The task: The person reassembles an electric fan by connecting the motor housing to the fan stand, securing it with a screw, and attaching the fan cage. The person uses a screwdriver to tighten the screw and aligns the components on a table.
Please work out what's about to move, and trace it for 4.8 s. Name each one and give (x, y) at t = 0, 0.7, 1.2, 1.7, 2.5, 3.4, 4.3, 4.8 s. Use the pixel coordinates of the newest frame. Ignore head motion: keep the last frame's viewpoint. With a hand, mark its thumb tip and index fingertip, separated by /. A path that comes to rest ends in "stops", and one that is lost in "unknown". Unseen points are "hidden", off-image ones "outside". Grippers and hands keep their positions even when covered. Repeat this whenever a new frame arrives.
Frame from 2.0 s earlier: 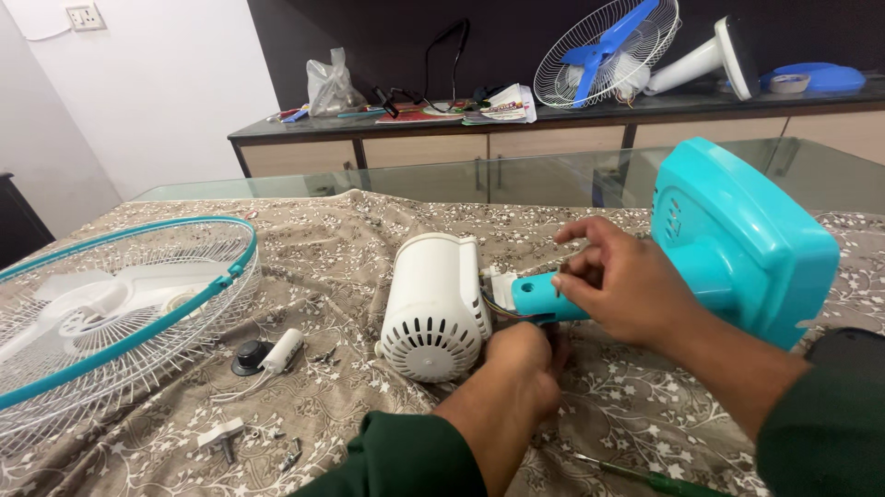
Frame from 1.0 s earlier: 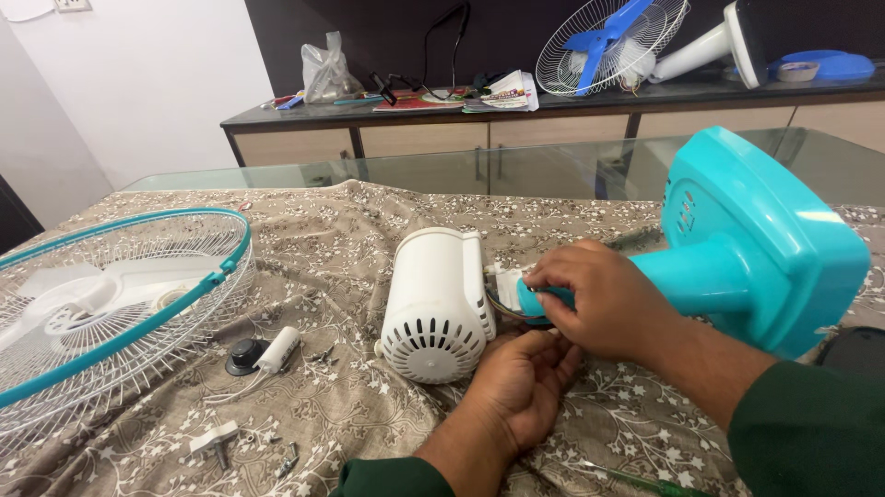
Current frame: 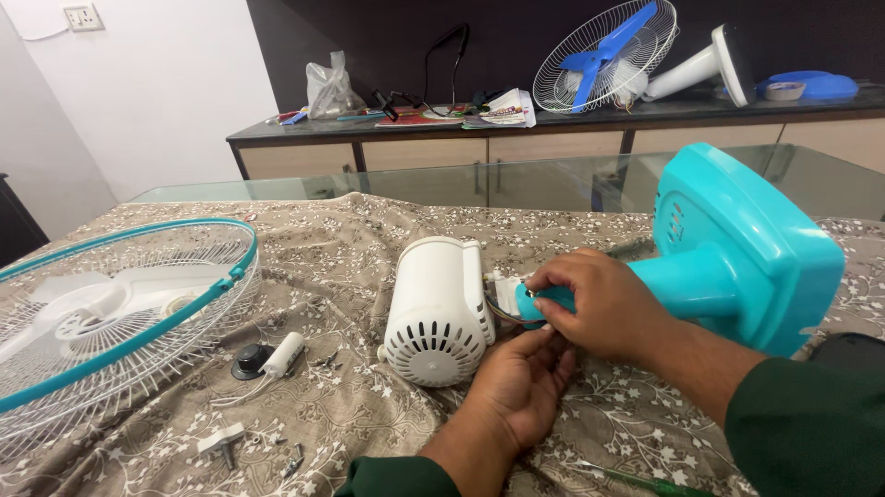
teal fan stand: (715, 272) (720, 272) (718, 274) (713, 273) (710, 277) (737, 255) (723, 263) (724, 257)
green screwdriver: (657, 483) (657, 483) (657, 483) (657, 483) (657, 483) (572, 256) (537, 237) (531, 241)
left hand: (545, 325)/(556, 319) (544, 329)/(554, 318) (543, 330)/(555, 320) (541, 328)/(552, 321) (534, 316)/(546, 314) (526, 306)/(552, 312) (534, 313)/(552, 316) (533, 314)/(553, 316)
right hand: (541, 308)/(539, 289) (525, 302)/(545, 283) (522, 301)/(546, 288) (521, 300)/(538, 282) (626, 464)/(642, 429) (579, 249)/(570, 238) (524, 226)/(520, 188) (519, 226)/(523, 204)

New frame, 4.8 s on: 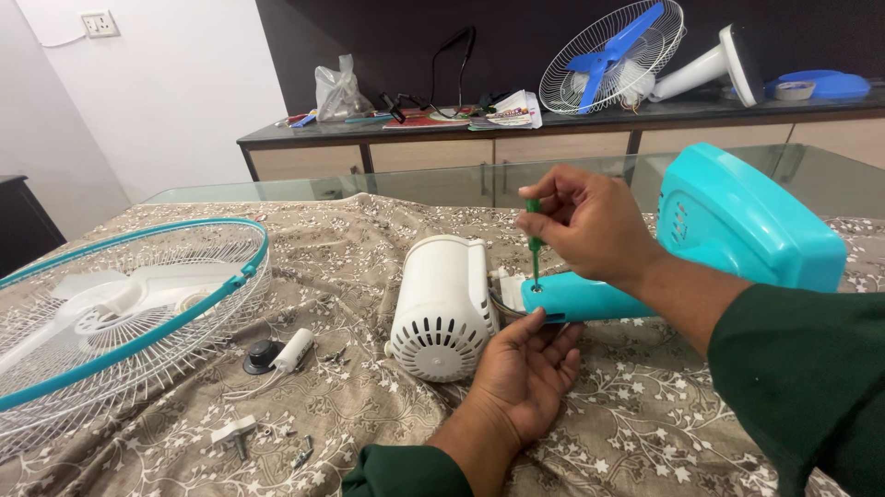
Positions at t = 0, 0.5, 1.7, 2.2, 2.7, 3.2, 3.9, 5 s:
right hand: (523, 222)/(526, 202) (530, 223)/(543, 200) (519, 239)/(529, 204) (517, 245)/(511, 204) (527, 249)/(530, 203) (525, 252)/(531, 205) (511, 256)/(506, 213) (518, 252)/(524, 207)

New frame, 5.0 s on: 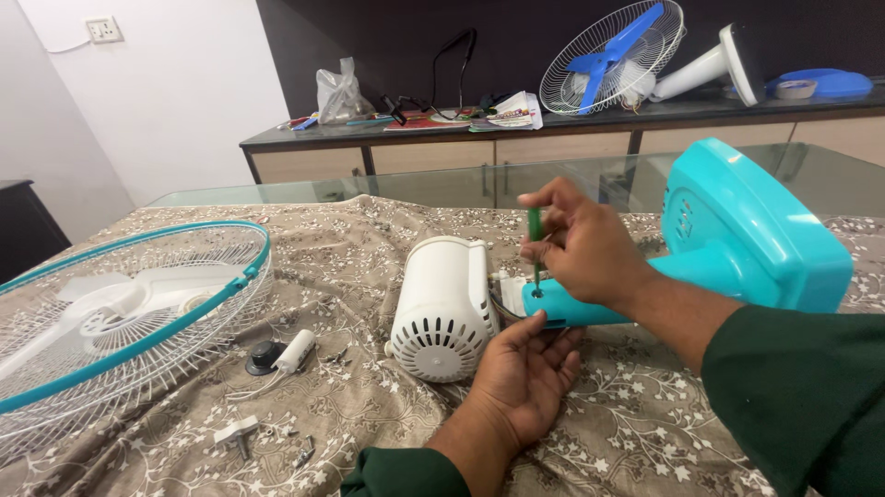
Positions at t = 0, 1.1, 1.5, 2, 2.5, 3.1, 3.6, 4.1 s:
left hand: (538, 311)/(559, 314) (542, 209)/(554, 206) (543, 220)/(549, 199) (548, 219)/(562, 208) (541, 218)/(559, 201) (529, 215)/(533, 172) (571, 348)/(573, 349) (554, 338)/(558, 334)
right hand: (520, 252)/(526, 207) (537, 253)/(527, 247) (530, 266)/(529, 251) (530, 263)/(531, 253) (530, 259)/(529, 250) (529, 252)/(524, 250) (533, 246)/(537, 197) (538, 244)/(541, 193)

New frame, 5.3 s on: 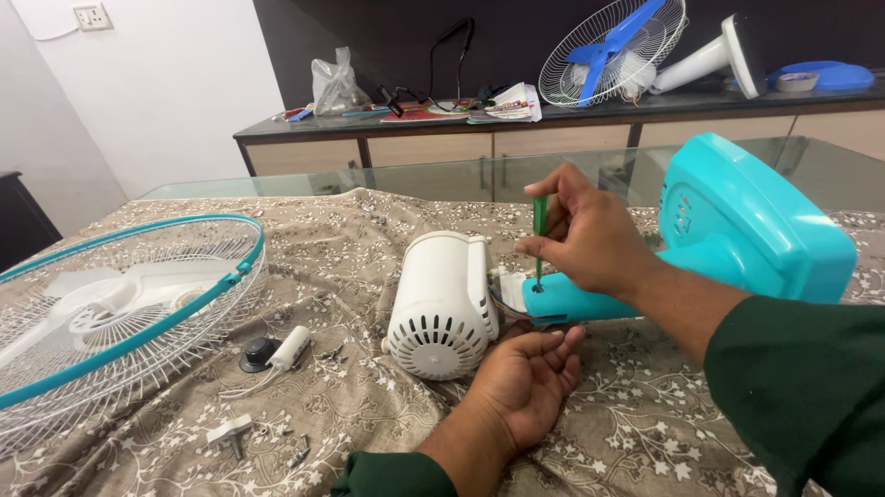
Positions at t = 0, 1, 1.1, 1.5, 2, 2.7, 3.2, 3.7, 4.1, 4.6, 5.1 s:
right hand: (525, 249)/(533, 202) (520, 238)/(516, 201) (521, 240)/(521, 201) (516, 246)/(513, 199) (524, 244)/(509, 204) (524, 237)/(535, 187) (532, 247)/(535, 191) (527, 247)/(550, 196) (533, 230)/(537, 197) (518, 231)/(544, 201) (519, 241)/(514, 191)

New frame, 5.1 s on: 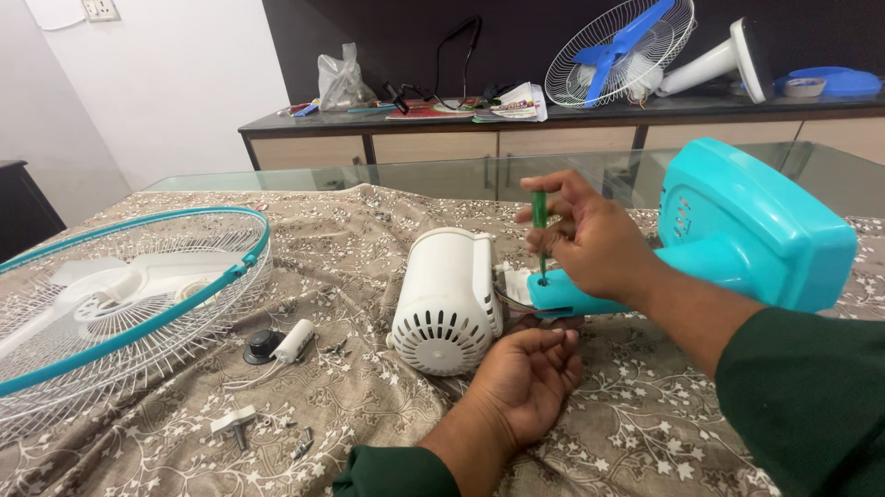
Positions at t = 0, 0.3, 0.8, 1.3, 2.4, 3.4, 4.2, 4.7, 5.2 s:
teal fan stand: (727, 254) (728, 248) (726, 257) (733, 248) (719, 274) stops
green screwdriver: (541, 225) (537, 219) (559, 217) (556, 226) (665, 228) (642, 374) (224, 400) (309, 407) (281, 402)
left hand: (555, 332)/(557, 332) (555, 329)/(558, 331) (553, 331)/(557, 331) (556, 330)/(556, 329) (553, 319)/(553, 320) (619, 389)/(615, 385) (238, 397)/(238, 365) (321, 403)/(311, 370) (386, 322)/(368, 317)
right hand: (529, 236)/(526, 186) (536, 240)/(527, 188) (539, 236)/(570, 190) (552, 235)/(550, 186) (648, 239)/(687, 191) (597, 351)/(610, 324) (540, 422)/(558, 402) (540, 418)/(559, 400) (558, 371)/(571, 379)

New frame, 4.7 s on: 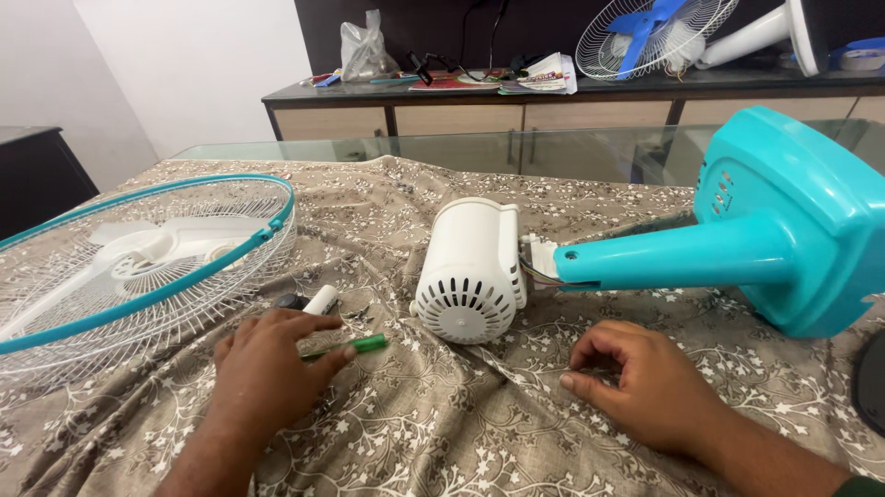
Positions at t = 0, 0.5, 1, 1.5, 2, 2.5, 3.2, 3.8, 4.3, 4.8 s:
teal fan stand: (755, 244) (755, 244) (757, 230) (787, 221) (819, 189) (801, 227) (799, 235) (823, 224) (798, 220) (826, 231)
white fan motor housing: (469, 271) (469, 271) (466, 268) (481, 259) (508, 219) (509, 237) (506, 246) (510, 235) (514, 231) (523, 269)
left hand: (349, 359)/(340, 328) (413, 283)/(394, 279) (475, 198)/(479, 248) (496, 221)/(436, 184) (531, 245)/(462, 175) (530, 269)/(463, 190) (470, 190)/(456, 232) (494, 238)/(467, 215) (507, 231)/(460, 217) (518, 290)/(463, 247)
right hand: (562, 381)/(581, 365) (581, 338)/(594, 347) (713, 217)/(682, 259) (742, 222)/(715, 246) (783, 177)/(720, 201) (760, 217)/(703, 240) (751, 221)/(713, 261) (741, 220)/(719, 238) (660, 246)/(638, 276) (594, 235)/(557, 322)

